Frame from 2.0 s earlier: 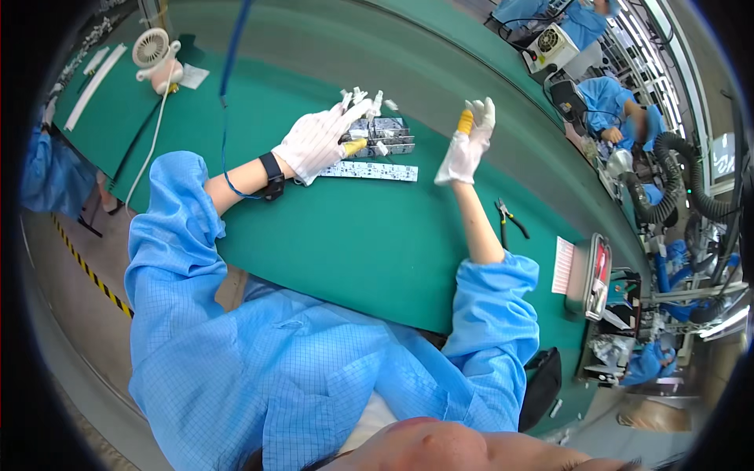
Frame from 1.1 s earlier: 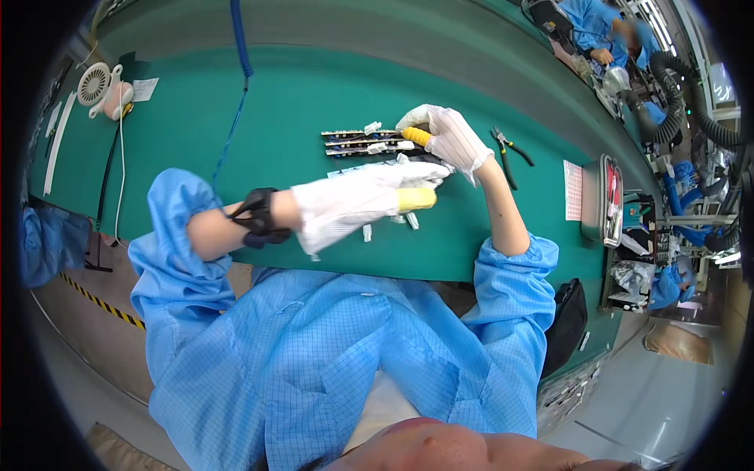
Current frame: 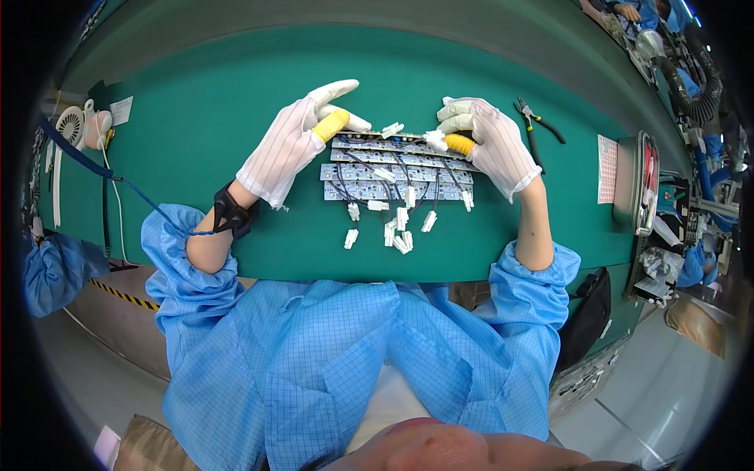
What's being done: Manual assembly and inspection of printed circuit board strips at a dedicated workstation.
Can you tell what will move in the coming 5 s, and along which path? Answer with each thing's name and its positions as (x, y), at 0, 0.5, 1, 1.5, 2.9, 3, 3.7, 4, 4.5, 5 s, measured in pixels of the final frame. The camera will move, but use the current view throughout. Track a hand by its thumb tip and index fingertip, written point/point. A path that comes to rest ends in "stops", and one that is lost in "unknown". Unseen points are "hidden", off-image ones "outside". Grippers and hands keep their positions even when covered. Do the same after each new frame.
white LED circuit board strip with wires: (395, 138) (384, 127) (402, 124) (407, 120) (405, 119) (405, 120) (404, 118) (398, 124) (401, 122) (391, 129)
left hand: (343, 110)/(353, 82) (324, 102)/(356, 88) (323, 132)/(333, 82) (328, 155)/(320, 94) (318, 152)/(316, 101) (318, 150)/(315, 99) (309, 131)/(309, 93) (299, 133)/(300, 85) (295, 121)/(298, 87) (287, 121)/(286, 74)
right hand: (447, 140)/(448, 133) (455, 147)/(449, 126) (488, 130)/(484, 111) (524, 139)/(504, 109) (532, 139)/(513, 109) (533, 139)/(514, 108) (537, 146)/(506, 116) (522, 150)/(515, 114) (526, 147)/(505, 112) (511, 155)/(501, 118)

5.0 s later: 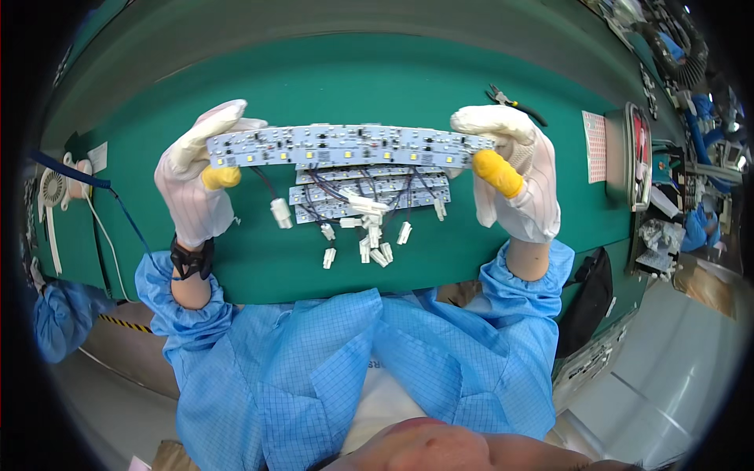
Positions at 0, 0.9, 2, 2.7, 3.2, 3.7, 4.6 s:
white LED circuit board strip with wires: (349, 145) (349, 129) (325, 121) (319, 133) (324, 123) (348, 129) (312, 126)
left hand: (240, 160)/(235, 107) (232, 152)/(226, 99) (258, 138)/(249, 89) (249, 166)/(256, 114) (248, 125)/(249, 86) (241, 114)/(246, 87) (257, 163)/(262, 123)
right hand: (478, 159)/(465, 116) (496, 162)/(460, 109) (474, 138)/(459, 101) (479, 123)/(455, 97) (475, 159)/(453, 107) (473, 177)/(433, 125) (481, 108)/(448, 83)

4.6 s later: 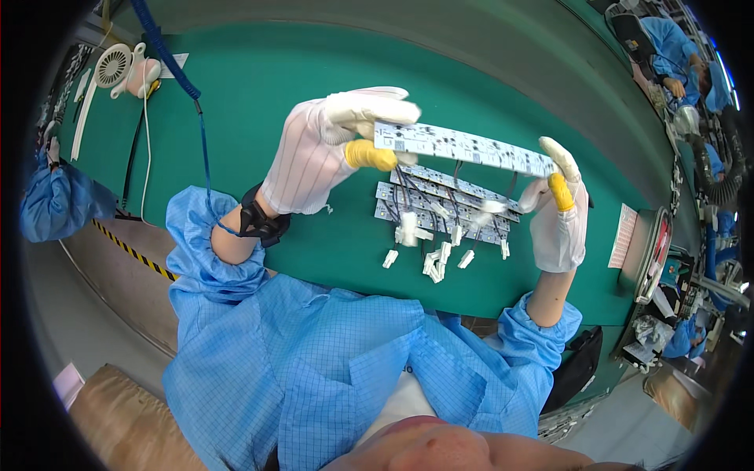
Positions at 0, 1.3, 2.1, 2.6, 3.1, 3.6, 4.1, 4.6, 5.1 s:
white LED circuit board strip with wires: (468, 147) (465, 153) (327, 90) (314, 83) stops
white LED circuit board strip with wires: (457, 185) (457, 185) (457, 170) (460, 150) (480, 164) (473, 164) (466, 162) (456, 162) (456, 164)
left hand: (387, 150)/(405, 118) (362, 122)/(380, 111) (279, 53)/(275, 19) (409, 135)/(423, 121) (402, 175)/(417, 121) (393, 165)/(403, 115) (378, 138)/(390, 101) (370, 133)/(377, 92) (372, 135)/(377, 96)
right hand: (571, 183)/(543, 150) (579, 199)/(540, 184) (518, 194)/(513, 184) (533, 188)/(539, 151) (564, 188)/(553, 161) (574, 205)/(557, 172) (562, 208)/(554, 178) (556, 212)/(551, 181) (566, 219)/(542, 187)

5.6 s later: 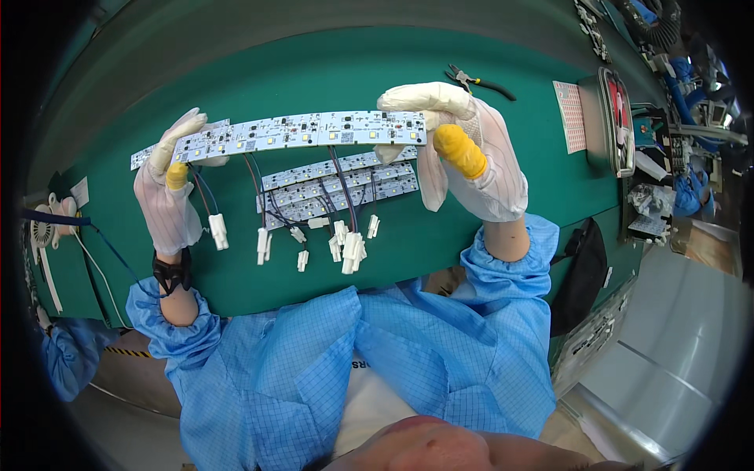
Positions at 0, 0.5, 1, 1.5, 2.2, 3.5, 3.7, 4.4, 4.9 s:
white LED circuit board strip with wires: (295, 131) (265, 140) (232, 147) (242, 149) (239, 154) (252, 140) (275, 141) (251, 144) (276, 127)
left hand: (188, 156)/(193, 118) (197, 179)/(192, 128) (206, 165)/(204, 118) (204, 181)/(213, 129) (202, 187)/(211, 131) (193, 146)/(201, 110) (197, 138)/(206, 114) (189, 179)/(196, 122) (216, 166)/(221, 135)
right hand: (439, 143)/(394, 105) (426, 119)/(401, 91) (422, 113)/(402, 87) (427, 100)/(398, 86) (424, 103)/(401, 89) (419, 130)/(391, 94) (425, 159)/(376, 110) (418, 115)/(392, 92) (434, 95)/(402, 96)

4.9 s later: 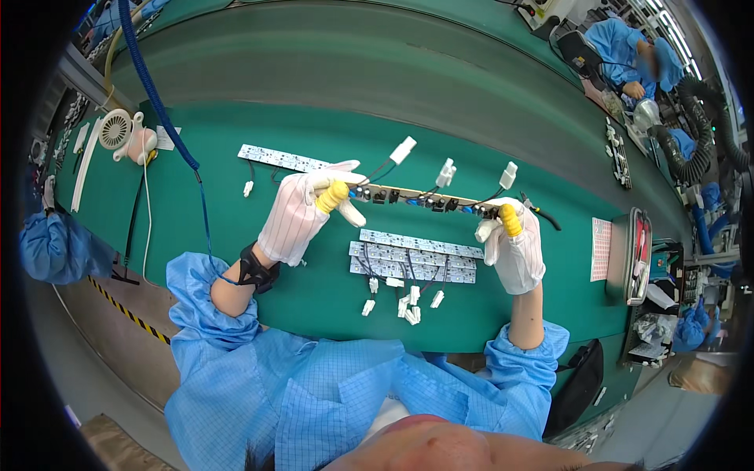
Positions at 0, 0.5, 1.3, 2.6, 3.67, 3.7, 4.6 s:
white LED circuit board strip with wires: (424, 199) (417, 207) (409, 188) (306, 151) stops
white LED circuit board strip with wires: (422, 244) (422, 244) (422, 244) (415, 213) (422, 210) stops
left hand: (342, 200)/(352, 178) (333, 168)/(347, 161) (339, 170)/(358, 159) (359, 197)/(386, 181) (357, 231)/(364, 189) (356, 229)/(361, 188) (337, 182)/(340, 158)
right hand: (513, 214)/(487, 207) (507, 230)/(479, 226) (506, 227)/(480, 198) (462, 236)/(468, 219) (519, 219)/(503, 199) (519, 220)/(503, 201) (517, 238)/(493, 213)

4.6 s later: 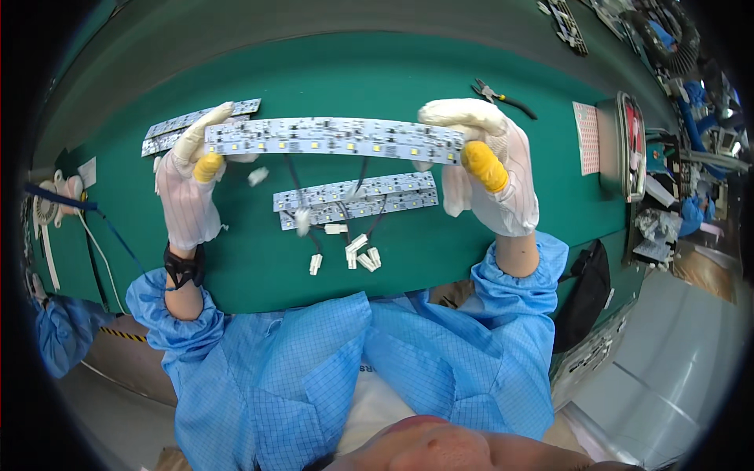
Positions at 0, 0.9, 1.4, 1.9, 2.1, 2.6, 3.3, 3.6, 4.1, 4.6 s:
white LED circuit board strip with wires: (333, 137) (321, 142) (325, 131) (321, 137) (320, 143) (319, 134) (319, 135) (323, 139) (317, 142) (310, 141)
left hand: (216, 146)/(226, 111) (229, 192)/(231, 125) (217, 152)/(227, 116) (215, 174)/(222, 116) (222, 185)/(229, 122) (220, 149)/(227, 107) (215, 164)/(234, 116) (226, 146)/(228, 109) (235, 180)/(240, 142) (221, 187)/(233, 128)
right hand: (474, 146)/(433, 114) (464, 123)/(438, 102) (463, 127)/(428, 104) (454, 129)/(432, 103) (459, 126)/(433, 103) (451, 140)/(427, 112) (450, 132)/(429, 105) (445, 148)/(428, 113) (455, 124)/(422, 110) (447, 124)/(424, 106)

